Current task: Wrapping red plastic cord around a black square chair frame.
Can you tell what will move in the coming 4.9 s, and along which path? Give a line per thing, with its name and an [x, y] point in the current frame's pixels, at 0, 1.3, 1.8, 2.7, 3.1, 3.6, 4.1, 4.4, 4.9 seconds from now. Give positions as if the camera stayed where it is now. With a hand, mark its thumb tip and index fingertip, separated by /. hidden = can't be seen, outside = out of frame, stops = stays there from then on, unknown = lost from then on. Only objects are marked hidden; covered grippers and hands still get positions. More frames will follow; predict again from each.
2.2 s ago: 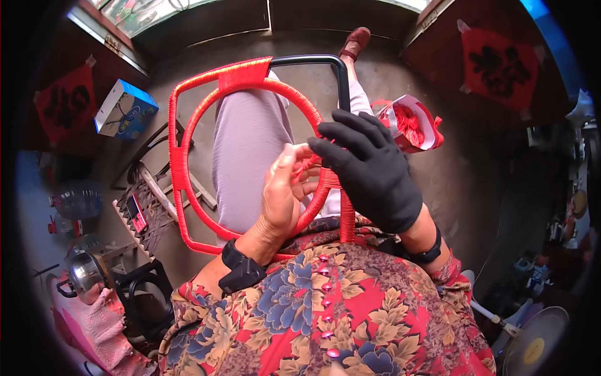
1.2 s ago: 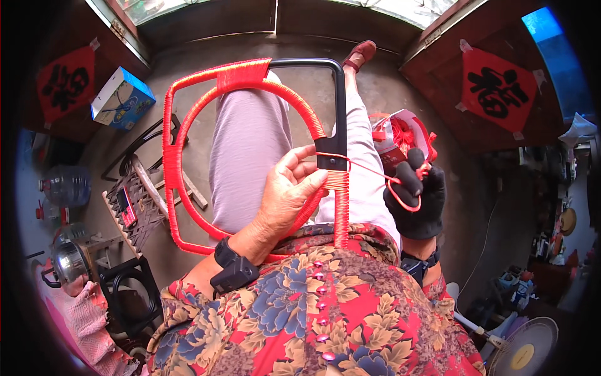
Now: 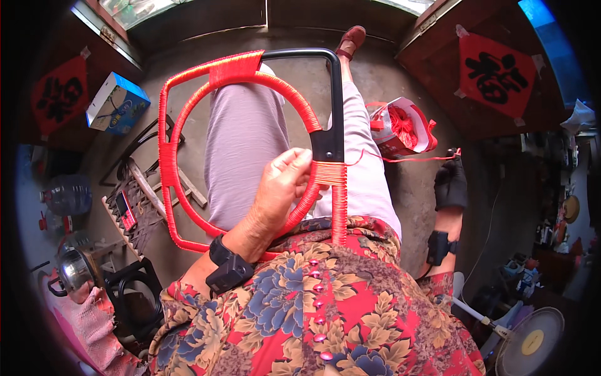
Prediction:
strand of red plastic cord: [399, 160] [380, 152] [385, 175] [311, 153] [396, 185] [394, 161] [392, 170] [374, 174] [368, 163]
left hand: [310, 155]/[317, 158] [311, 154]/[310, 150] [311, 155]/[316, 159] [317, 162]/[322, 164] [319, 155]/[317, 148] [316, 157]/[318, 163] [314, 156]/[319, 161] [309, 155]/[315, 155] [325, 173]/[325, 151]
right hand: [453, 163]/[451, 155] [433, 141]/[422, 138] [433, 158]/[429, 162] [329, 162]/[322, 149] [446, 160]/[436, 182] [445, 152]/[440, 154] [440, 172]/[437, 177] [414, 164]/[412, 161] [378, 160]/[373, 142]

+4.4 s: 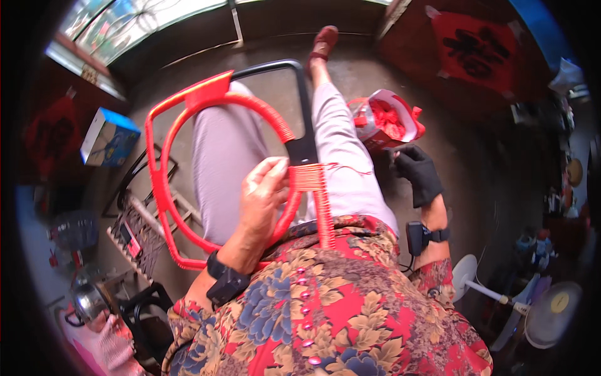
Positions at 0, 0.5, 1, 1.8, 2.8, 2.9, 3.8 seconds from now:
black chair frame partly wrapped in red cord: [235, 165] [230, 167] [224, 168] [223, 168] [224, 168] [219, 171] [233, 175]
strand of red plastic cord: [359, 171] [340, 163] [309, 165] [299, 169] [303, 168] [302, 166] [320, 155]
left hand: [283, 165]/[290, 163] [296, 181]/[293, 159] [290, 175]/[291, 170] [290, 176]/[290, 171] [302, 176]/[291, 151] [295, 174]/[294, 166] [144, 234]/[140, 234]
right hand: [398, 155]/[396, 153] [349, 159]/[342, 142] [319, 167]/[316, 149] [308, 173]/[308, 161] [317, 167]/[317, 158] [313, 165]/[312, 155] [323, 163]/[317, 147]

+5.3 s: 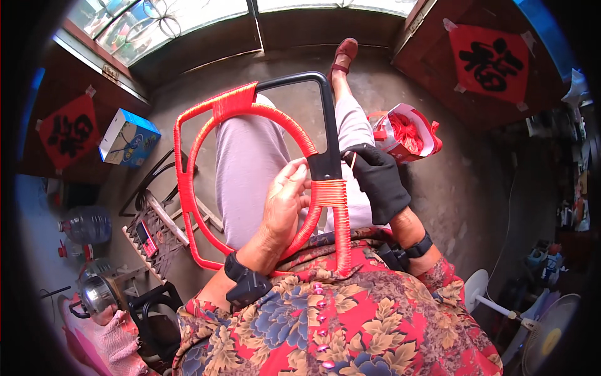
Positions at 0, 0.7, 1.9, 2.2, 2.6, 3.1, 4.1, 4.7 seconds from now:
strand of red plastic cord: [353, 162] [328, 171] [372, 180] [370, 184] [333, 170] [332, 192] [336, 174] [360, 209]
left hand: [298, 164]/[316, 161] [308, 177]/[308, 188] [308, 174]/[311, 177] [320, 180]/[321, 183] [311, 180]/[317, 182] [314, 198]/[317, 203] [336, 200]/[345, 212] [326, 190]/[322, 183]
right hand: [344, 160]/[339, 158] [322, 181]/[314, 166] [430, 155]/[429, 154] [403, 155]/[400, 149] [349, 169]/[350, 173] [345, 200]/[348, 206] [336, 197]/[327, 184] [401, 217]/[395, 229]

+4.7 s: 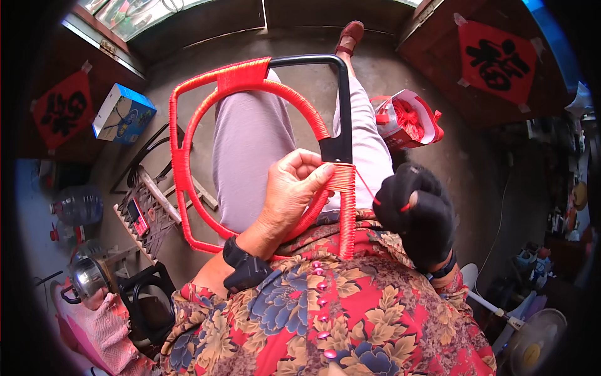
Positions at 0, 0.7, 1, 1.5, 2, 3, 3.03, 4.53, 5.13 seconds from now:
black chair frame partly wrapped in red cord: [260, 156] [262, 154] [260, 152] [258, 152] [257, 148] [257, 148] [257, 148] [266, 133] [273, 134]
strand of red plastic cord: [368, 188] [339, 165] [355, 151] [345, 150] [343, 151] [362, 150] [361, 149] [334, 143] [334, 143]
red and white bag of cord bundles: [408, 120] [408, 120] [408, 120] [408, 120] [408, 120] [408, 120] [408, 120] [406, 123] [411, 156]
left hand: [331, 167]/[326, 161] [322, 159]/[330, 159] [313, 155]/[307, 163] [314, 155]/[303, 155] [314, 160]/[320, 140] [300, 143]/[303, 144] [301, 145]/[307, 151] [306, 151]/[306, 150] [302, 144]/[299, 143]
right hand: [413, 198]/[406, 211] [343, 161]/[333, 136] [373, 148]/[355, 136] [339, 178]/[334, 152] [338, 179]/[335, 151] [380, 145]/[370, 152] [384, 143]/[375, 151] [407, 154]/[406, 153] [401, 176]/[400, 174]

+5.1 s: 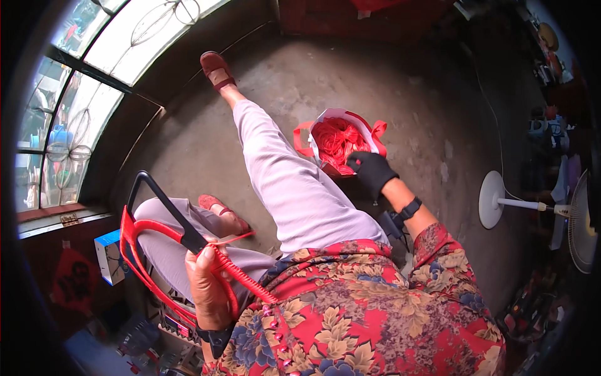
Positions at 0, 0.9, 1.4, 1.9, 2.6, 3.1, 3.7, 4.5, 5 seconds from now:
black chair frame partly wrapped in red cord: [184, 256] [184, 249] [184, 261] [182, 257] [183, 258] [182, 257] [183, 257] [184, 249] [188, 240]
tied bundle of red plastic cord: hidden hidden hidden hidden hidden hidden hidden [394, 146] [392, 125]
left hand: [207, 247]/[210, 241] [209, 227]/[214, 224] [187, 242]/[207, 241] [190, 238]/[209, 239] [189, 242]/[204, 240] [197, 241]/[204, 241] [203, 241]/[209, 240] [204, 237]/[212, 235] [184, 240]/[187, 237]
right hand: [350, 162]/[350, 160] [374, 152]/[382, 132] [356, 155]/[352, 145] [331, 145]/[328, 143] [357, 163]/[361, 141] [359, 160]/[363, 142] [337, 134]/[334, 127] [394, 131]/[389, 133] [414, 107]/[396, 100]

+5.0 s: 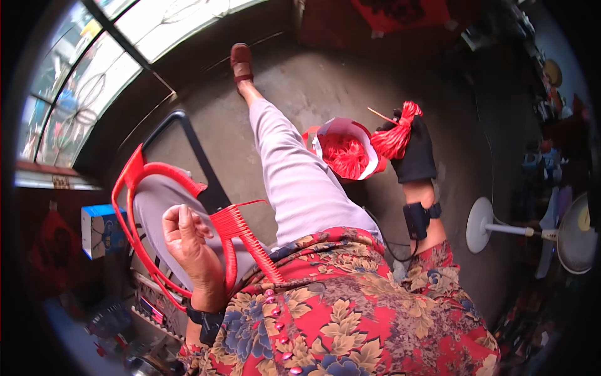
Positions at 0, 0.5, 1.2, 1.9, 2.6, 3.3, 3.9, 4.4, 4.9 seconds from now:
black chair frame partly wrapped in red cord: [186, 214] [193, 223] [193, 223] [193, 223] [188, 232] stops
strand of red plastic cord: [248, 203] [248, 203] [248, 203] [248, 203] [223, 207] [224, 210] [255, 206] [239, 207] [241, 207]
tied bundle of red plastic cord: [396, 133] [215, 194] [377, 133] [286, 248] [251, 196] [249, 198] [283, 206] [280, 199] [275, 198]
left hand: [186, 207]/[189, 206] [247, 242]/[213, 184] [264, 228]/[266, 222] [256, 245]/[254, 246] [245, 217]/[246, 207] [250, 211]/[250, 210] [221, 204]/[241, 209] [235, 212]/[226, 210] [238, 212]/[232, 208]
right hand: [418, 119]/[402, 111] [202, 205]/[194, 164] [430, 89]/[417, 84] [280, 247]/[261, 228] [245, 211]/[240, 201] [249, 208]/[237, 197] [267, 220]/[259, 196] [263, 223]/[264, 210] [260, 220]/[262, 215]

